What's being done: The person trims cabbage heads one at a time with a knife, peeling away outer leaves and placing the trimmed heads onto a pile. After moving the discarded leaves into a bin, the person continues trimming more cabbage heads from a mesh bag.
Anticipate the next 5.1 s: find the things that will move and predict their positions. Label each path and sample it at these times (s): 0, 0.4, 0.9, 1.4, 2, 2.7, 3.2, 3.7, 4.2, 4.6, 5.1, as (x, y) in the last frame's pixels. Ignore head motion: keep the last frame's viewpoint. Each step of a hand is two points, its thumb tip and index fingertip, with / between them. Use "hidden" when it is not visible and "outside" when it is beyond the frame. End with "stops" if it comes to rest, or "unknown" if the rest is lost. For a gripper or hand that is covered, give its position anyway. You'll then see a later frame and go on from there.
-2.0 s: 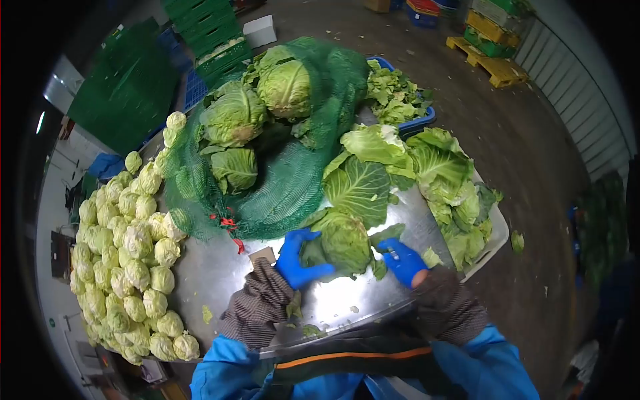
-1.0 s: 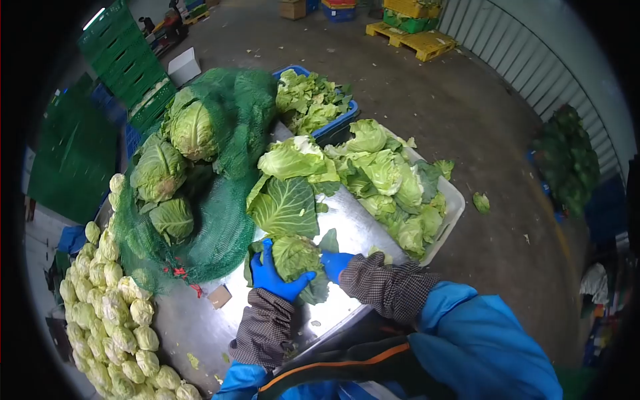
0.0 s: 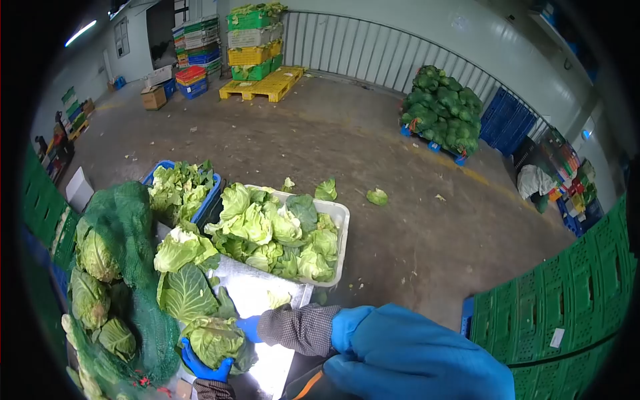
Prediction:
large pale green cabbage: (213, 340) (210, 347) (210, 345) (216, 351) (207, 339) (207, 342) (207, 347) (209, 347) (212, 345) (207, 364) (208, 353)
knife: hidden hidden hidden hidden hidden (223, 278) (201, 289) hidden hidden hidden hidden
left hand: (230, 360)/(184, 341) (222, 358)/(180, 349) (200, 354)/(183, 341) (206, 353)/(180, 344) (222, 348)/(177, 334) (218, 349)/(173, 336) (221, 358)/(175, 344) (227, 363)/(180, 343) (221, 357)/(182, 339) (209, 379)/(202, 384) (225, 365)/(184, 357)
right hand: (240, 331)/(239, 331) (238, 334)/(216, 311) (231, 313)/(232, 289) (219, 339)/(214, 321) (217, 330)/(217, 319) (236, 297)/(239, 294) (206, 316)/(201, 305) (219, 344)/(202, 315) (224, 330)/(216, 310) (225, 303)/(222, 283) (221, 347)/(214, 324)

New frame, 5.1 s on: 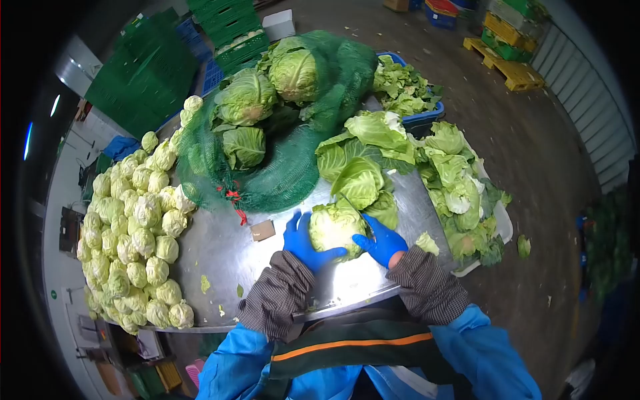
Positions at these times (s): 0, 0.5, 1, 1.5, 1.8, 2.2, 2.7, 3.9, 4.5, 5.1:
large pale green cabbage: (336, 231) (349, 223) (339, 231) (335, 238) (337, 241) (336, 241) (338, 248) (377, 214) (357, 237) (349, 239)
knife: hidden hidden hidden (315, 207) (331, 200) (351, 192) (372, 183) hidden (373, 211) hidden
left hand: (342, 255)/(310, 215) (357, 227)/(323, 206) (341, 241)/(317, 210) (340, 260)/(326, 211) (337, 266)/(322, 218) (334, 257)/(323, 215) (340, 257)/(322, 221) (391, 236)/(352, 192) (361, 266)/(344, 209) (360, 249)/(333, 209)
right hand: (354, 238)/(365, 215) (395, 243)/(397, 237) (364, 222)/(369, 205) (337, 234)/(340, 210) (361, 201)/(367, 181) (353, 239)/(346, 211) (371, 196)/(378, 189) (406, 233)/(410, 229) (373, 233)/(382, 215) (392, 246)/(392, 240)

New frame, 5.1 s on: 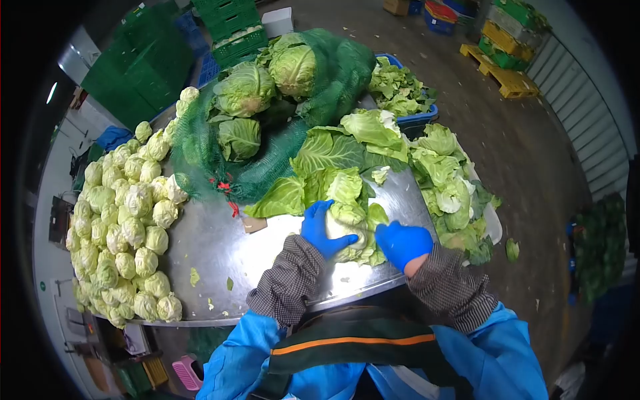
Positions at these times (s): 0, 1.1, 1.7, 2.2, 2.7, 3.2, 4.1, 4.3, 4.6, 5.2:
large pale green cabbage: (343, 232) (345, 238) (332, 239) (327, 231) (365, 211) (380, 200) (351, 229) (355, 228) (361, 234) (358, 241)
knife: hidden hidden (333, 231) hidden hidden hidden (408, 198) (388, 193) (347, 184) hidden
left hand: (353, 242)/(328, 202) (348, 266)/(327, 212) (336, 257)/(322, 211) (323, 225)/(310, 211) (368, 239)/(346, 188) (394, 223)/(361, 180) (357, 231)/(332, 204) (359, 235)/(340, 200) (366, 250)/(355, 202) (360, 267)/(344, 211)
right hand: (386, 239)/(386, 233) (353, 212)/(357, 202) (355, 234)/(347, 221) (359, 211)/(374, 191) (376, 218)/(386, 196) (405, 213)/(407, 211) (401, 215)/(412, 204) (374, 228)/(392, 185) (362, 210)/(368, 188) (370, 198)/(377, 181)

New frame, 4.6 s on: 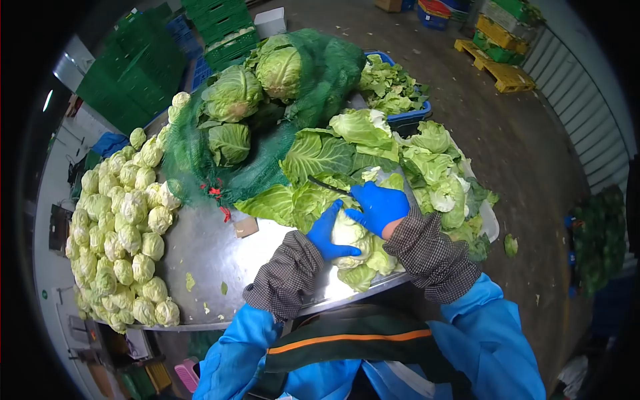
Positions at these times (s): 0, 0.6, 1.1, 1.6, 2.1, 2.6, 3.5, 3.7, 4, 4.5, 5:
large pale green cabbage: (349, 238) (346, 244) (327, 245) (344, 232) (354, 214) (353, 228) (319, 223) (314, 232) (307, 226) (250, 221) (118, 187)
knife: (333, 188) hidden hidden hidden hidden hidden (345, 198) (350, 203) (351, 199) (281, 189) (270, 211)
left hand: (355, 253)/(343, 205) (349, 271)/(332, 215) (307, 221)/(321, 223) (349, 257)/(334, 204) (370, 229)/(336, 190) (368, 259)/(342, 203) (273, 213)/(324, 208) (319, 235)/(326, 211) (301, 237)/(323, 213) (184, 230)/(221, 210) (95, 206)/(108, 192)
right hand: (348, 214)/(355, 191) (357, 200)/(365, 183) (370, 211)/(384, 186) (367, 223)/(371, 208) (392, 224)/(393, 223) (369, 212)/(377, 196) (346, 237)/(356, 196) (341, 239)/(351, 209) (351, 222)/(346, 220) (277, 221)/(274, 221) (269, 233)/(268, 236)

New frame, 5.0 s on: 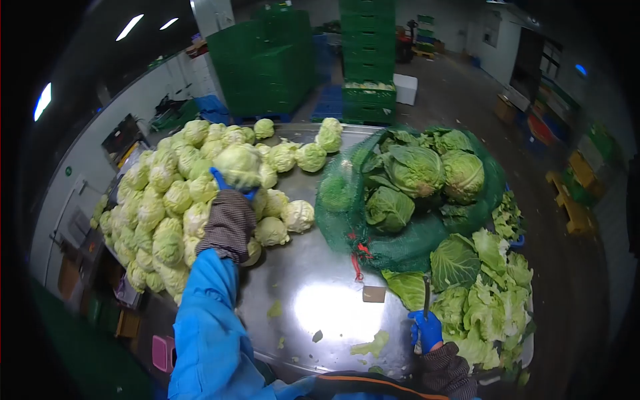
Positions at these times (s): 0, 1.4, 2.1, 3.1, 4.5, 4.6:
large pale green cabbage: (238, 167) (295, 182) stops
knife: (426, 298) (431, 223) hidden (434, 316) (460, 321) (458, 313)
small dark green cabbage: (389, 209) (397, 226) (422, 322) (429, 323) (445, 343) (445, 342)
left hand: (213, 170)/(234, 168) (387, 218)/(379, 214) (425, 333)/(410, 297) (436, 339)/(423, 299) (446, 351)/(446, 316) (445, 350)/(446, 316)
right hand: (417, 315)/(412, 316) (427, 230)/(418, 249) (441, 340)/(440, 332) (438, 330)/(441, 321) (462, 333)/(463, 322) (463, 329)/(466, 323)

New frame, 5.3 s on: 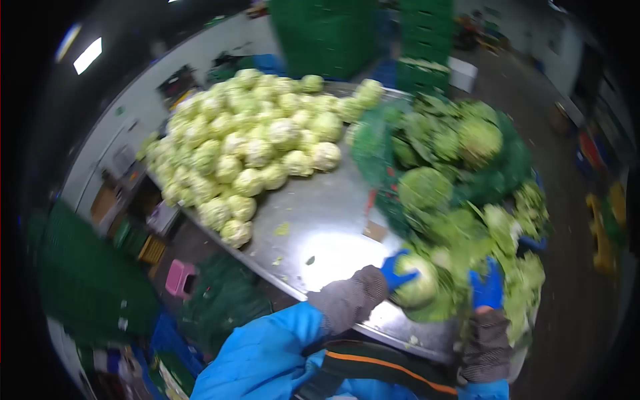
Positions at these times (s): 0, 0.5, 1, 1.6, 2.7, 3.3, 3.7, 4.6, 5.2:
knife: (448, 274) (449, 274) (464, 300) hidden hidden (453, 291) (489, 281) (467, 283) (452, 284)
small dark green cabbage: (414, 280) (425, 287) (427, 283) (435, 283) (426, 289) (451, 285) (452, 289) (408, 267) (430, 281)
left hand: (416, 276)/(406, 251) (427, 304)/(415, 259) (431, 280)/(420, 257) (441, 294)/(430, 252) (425, 297)/(418, 266) (448, 304)/(452, 254) (446, 310)/(453, 260) (411, 264)/(394, 245) (423, 304)/(426, 258)
right hand: (472, 275)/(490, 260) (442, 294)/(458, 280) (453, 324)/(463, 308) (461, 303)/(464, 302) (492, 277)/(505, 269) (456, 319)/(463, 311) (479, 296)/(480, 295) (444, 287)/(477, 267) (443, 300)/(448, 294)

